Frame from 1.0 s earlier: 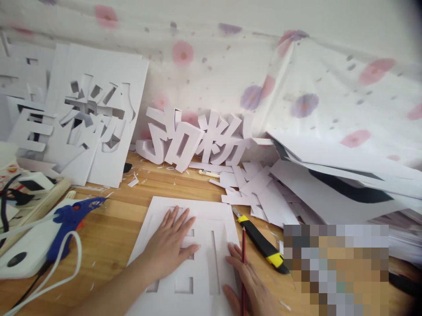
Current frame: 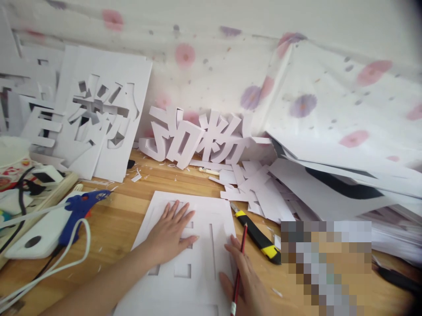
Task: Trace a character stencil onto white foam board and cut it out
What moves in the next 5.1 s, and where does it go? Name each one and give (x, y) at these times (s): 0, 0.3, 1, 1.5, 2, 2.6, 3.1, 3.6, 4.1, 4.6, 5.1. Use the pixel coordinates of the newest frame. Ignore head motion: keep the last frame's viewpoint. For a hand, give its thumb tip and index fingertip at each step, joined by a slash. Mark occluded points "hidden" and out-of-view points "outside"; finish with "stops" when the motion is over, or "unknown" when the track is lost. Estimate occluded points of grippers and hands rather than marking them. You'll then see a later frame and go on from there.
white character stencil sheet: (185, 263) (183, 271) (181, 269) (157, 264) (153, 270) (160, 264) (165, 262) stops
plain white foam board: (185, 256) (185, 256) (184, 258) (158, 255) (153, 264) (158, 265) (175, 275) stops
red pencil: (239, 268) (252, 284) (259, 282) (238, 282) (218, 281) (219, 269) (343, 286) outside outside outside outside
left hand: (198, 237)/(194, 212) (191, 225)/(186, 204) (156, 203)/(157, 201) (161, 198)/(159, 190) (161, 206)/(153, 193) (157, 208)/(148, 195) (154, 205)/(148, 195) (154, 212)/(151, 202) stops
right hand: (229, 269)/(226, 248) (237, 291)/(235, 265) (244, 299)/(238, 275) unknown

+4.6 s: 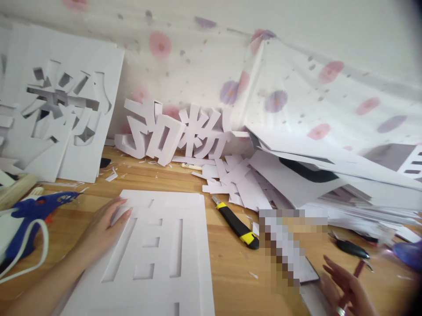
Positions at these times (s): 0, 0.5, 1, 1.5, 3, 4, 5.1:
white character stencil sheet: (144, 265) (143, 265) (152, 280) (157, 289) (157, 284) (157, 288) (158, 272)
red pencil: (350, 285) (355, 287) (261, 281) (201, 223) (200, 206) (199, 206) (200, 202)
left hand: (128, 211)/(126, 201) (129, 212)/(127, 201) (137, 231)/(132, 214) (131, 222)/(137, 203) (125, 215)/(147, 196) (135, 213)/(147, 196) (132, 193)/(134, 188)

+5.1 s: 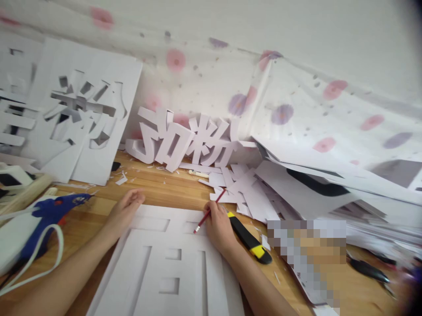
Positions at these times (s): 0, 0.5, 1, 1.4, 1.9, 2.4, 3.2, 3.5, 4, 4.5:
white character stencil sheet: (168, 283) (176, 262) (174, 248) (174, 250) (176, 243) (175, 242) (175, 242) (174, 244) (172, 254) (174, 259)
plain white foam board: (169, 283) (173, 252) (167, 250) (168, 248) (170, 246) (167, 248) (166, 248) (167, 248) (169, 250) (174, 251)
red pencil: (210, 211) (219, 211) (222, 212) (234, 212) stops
left hand: (145, 198)/(146, 193) (153, 200)/(157, 194) (148, 197)/(152, 190) (146, 198)/(150, 193) (146, 198)/(147, 192) (135, 190)/(147, 187) (138, 190)/(147, 190) (138, 191)/(147, 191) (139, 194)/(143, 194) (142, 199)/(147, 194)
right hand: (211, 215)/(205, 213) (213, 211)/(212, 213) (213, 209)/(213, 210) (221, 211)/(219, 210) (222, 211)/(220, 211) (221, 211)/(219, 211) (220, 210)/(218, 211) (219, 211)/(218, 213) stops

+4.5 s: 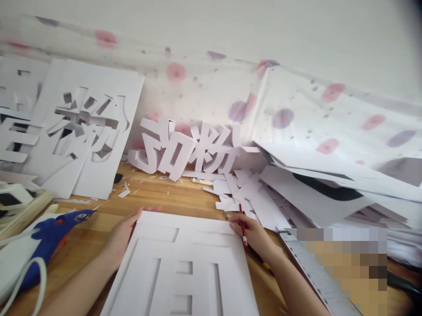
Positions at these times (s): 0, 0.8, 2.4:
white character stencil sheet: (183, 279) (185, 271) (182, 269)

